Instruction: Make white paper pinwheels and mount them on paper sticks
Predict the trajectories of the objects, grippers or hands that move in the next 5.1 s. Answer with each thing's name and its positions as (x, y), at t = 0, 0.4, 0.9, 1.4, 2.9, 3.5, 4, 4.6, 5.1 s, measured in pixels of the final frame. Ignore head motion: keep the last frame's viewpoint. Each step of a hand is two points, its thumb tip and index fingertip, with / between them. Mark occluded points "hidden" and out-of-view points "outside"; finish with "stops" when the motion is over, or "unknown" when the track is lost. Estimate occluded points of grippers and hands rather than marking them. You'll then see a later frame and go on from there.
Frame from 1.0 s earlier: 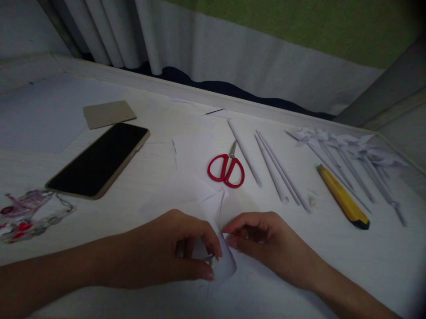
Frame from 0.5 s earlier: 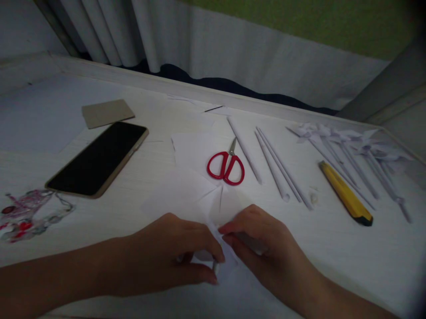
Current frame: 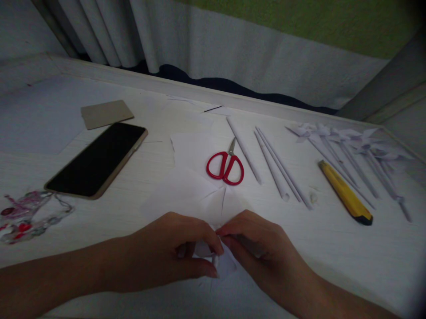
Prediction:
partly folded white paper pinwheel: (218, 248) (218, 245) (218, 246) (220, 242) (217, 238) (214, 240) (211, 240) (208, 237) (214, 238)
left hand: (215, 273)/(218, 256) (218, 277)/(212, 234) (218, 271)/(219, 237) (218, 268)/(219, 237) (218, 245)/(222, 235) (220, 238)/(218, 238) (205, 237)/(214, 238) (205, 234)/(204, 237) (212, 240)/(217, 230)
right hand: (230, 240)/(217, 241) (231, 240)/(217, 238) (229, 243)/(223, 240) (230, 241)/(226, 245) (225, 257)/(216, 253) (225, 266)/(216, 260) (224, 269)/(210, 255) (228, 281)/(213, 268) (236, 300)/(217, 278)

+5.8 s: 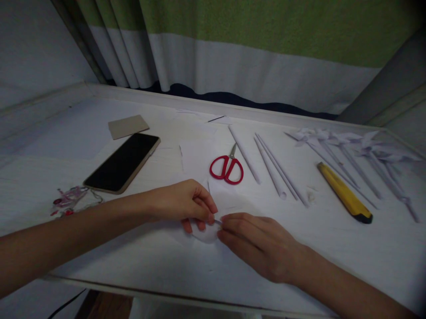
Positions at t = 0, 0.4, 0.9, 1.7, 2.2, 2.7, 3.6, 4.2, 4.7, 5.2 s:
partly folded white paper pinwheel: (213, 226) (217, 221) (209, 225) (206, 229) stops
left hand: (216, 221)/(219, 219) (223, 212)/(223, 214) (213, 218)/(216, 219) (209, 219)/(216, 223) (210, 223)/(215, 226) (211, 223)/(214, 227) (209, 219)/(216, 221) (211, 218)/(217, 222) (210, 219)/(217, 221) (208, 221)/(216, 223)
right hand: (229, 240)/(222, 242) (228, 236)/(222, 228) (218, 240)/(214, 230) (214, 244)/(213, 235) (210, 244)/(210, 236) (208, 239)/(210, 234) (208, 238)/(210, 235) (211, 242)/(210, 235) (211, 242)/(209, 235) (209, 239)/(207, 236)

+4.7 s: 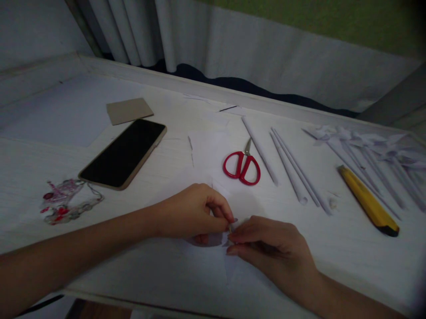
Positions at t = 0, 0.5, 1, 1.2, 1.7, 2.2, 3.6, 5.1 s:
partly folded white paper pinwheel: (225, 237) (223, 239) (225, 239) (230, 240) (232, 239) (234, 241) (238, 245) (239, 251)
left hand: (229, 228)/(236, 229) (225, 228)/(234, 231) (230, 231)/(236, 234) (232, 234)/(237, 236) (243, 273)/(237, 242) (244, 275)/(238, 248) (236, 272)/(239, 255) (232, 277)/(237, 254)
right hand: (232, 256)/(230, 248) (229, 252)/(227, 248) (229, 249)/(232, 239) (228, 257)/(244, 230) (232, 250)/(237, 231) (233, 255)/(236, 240) (252, 213)/(242, 207) (246, 241)/(239, 246)

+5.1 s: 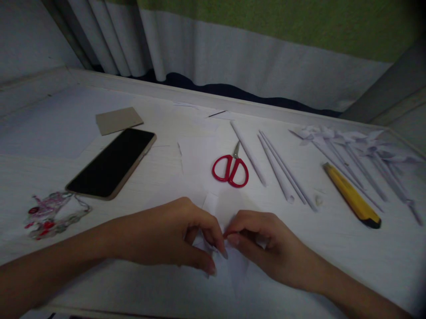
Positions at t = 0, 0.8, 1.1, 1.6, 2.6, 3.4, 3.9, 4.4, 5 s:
partly folded white paper pinwheel: (225, 253) (226, 257) (225, 257) (227, 257) (228, 255) (228, 253) (229, 251) (229, 245) (225, 244)
left hand: (217, 280)/(223, 257) (221, 278)/(221, 258) (222, 277)/(225, 257) (222, 275)/(224, 256) (226, 285)/(225, 241) (231, 286)/(229, 245) (232, 278)/(228, 242) (233, 261)/(226, 239) (229, 232)/(232, 228)
right hand: (232, 243)/(226, 249) (242, 237)/(226, 239) (235, 242)/(226, 242) (234, 244)/(224, 244) (235, 248)/(223, 247) (238, 251)/(221, 247) (237, 249)/(227, 246) (233, 266)/(226, 240) (236, 249)/(229, 246)

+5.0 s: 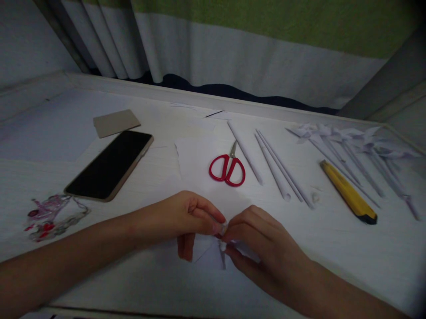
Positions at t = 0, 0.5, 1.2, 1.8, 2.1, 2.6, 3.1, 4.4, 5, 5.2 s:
partly folded white paper pinwheel: (221, 242) (217, 243) (218, 242) (217, 253) (218, 252) (221, 255) (220, 269) (246, 268) (224, 256) (221, 253)
left hand: (224, 230)/(228, 226) (216, 242)/(224, 229) (227, 235)/(227, 235) (223, 244)/(231, 246) (223, 245)/(231, 245) (221, 237)/(226, 245) (217, 254)/(224, 254) (245, 242)/(252, 238) (222, 244)/(224, 247) (219, 242)/(224, 242)
right hand: (231, 247)/(225, 243) (229, 254)/(224, 257) (227, 265)/(226, 267) (230, 265)/(215, 264) (237, 274)/(216, 274) (233, 282)/(228, 283) (240, 301)/(231, 306) (289, 314)/(256, 309) (235, 288)/(228, 266) (233, 278)/(228, 258)

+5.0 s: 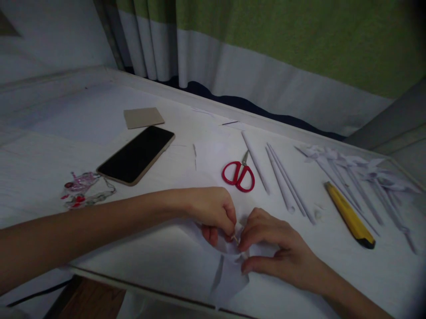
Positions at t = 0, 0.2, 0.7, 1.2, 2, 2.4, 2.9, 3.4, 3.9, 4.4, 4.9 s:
partly folded white paper pinwheel: (234, 248) (231, 246) (228, 252) (227, 250) (226, 251) (225, 251) (224, 249) (236, 241) (236, 239) (235, 237) (235, 235)
left hand: (232, 238)/(234, 241) (230, 236)/(235, 236) (228, 237)/(231, 239) (226, 237)/(230, 240) (226, 238)/(230, 238) (227, 238)/(228, 238) (227, 238)/(230, 239) (237, 236)/(241, 245) (239, 259)/(237, 240) (237, 253)/(234, 244) (237, 251)/(236, 237)
right hand: (243, 276)/(239, 256) (241, 268)/(238, 251) (237, 265)/(235, 249) (236, 260)/(233, 250) (234, 259)/(231, 249) (232, 255)/(230, 247) (230, 256)/(228, 246) (234, 262)/(246, 230) (236, 267)/(240, 228) (240, 249)/(239, 232) (242, 245)/(239, 226)

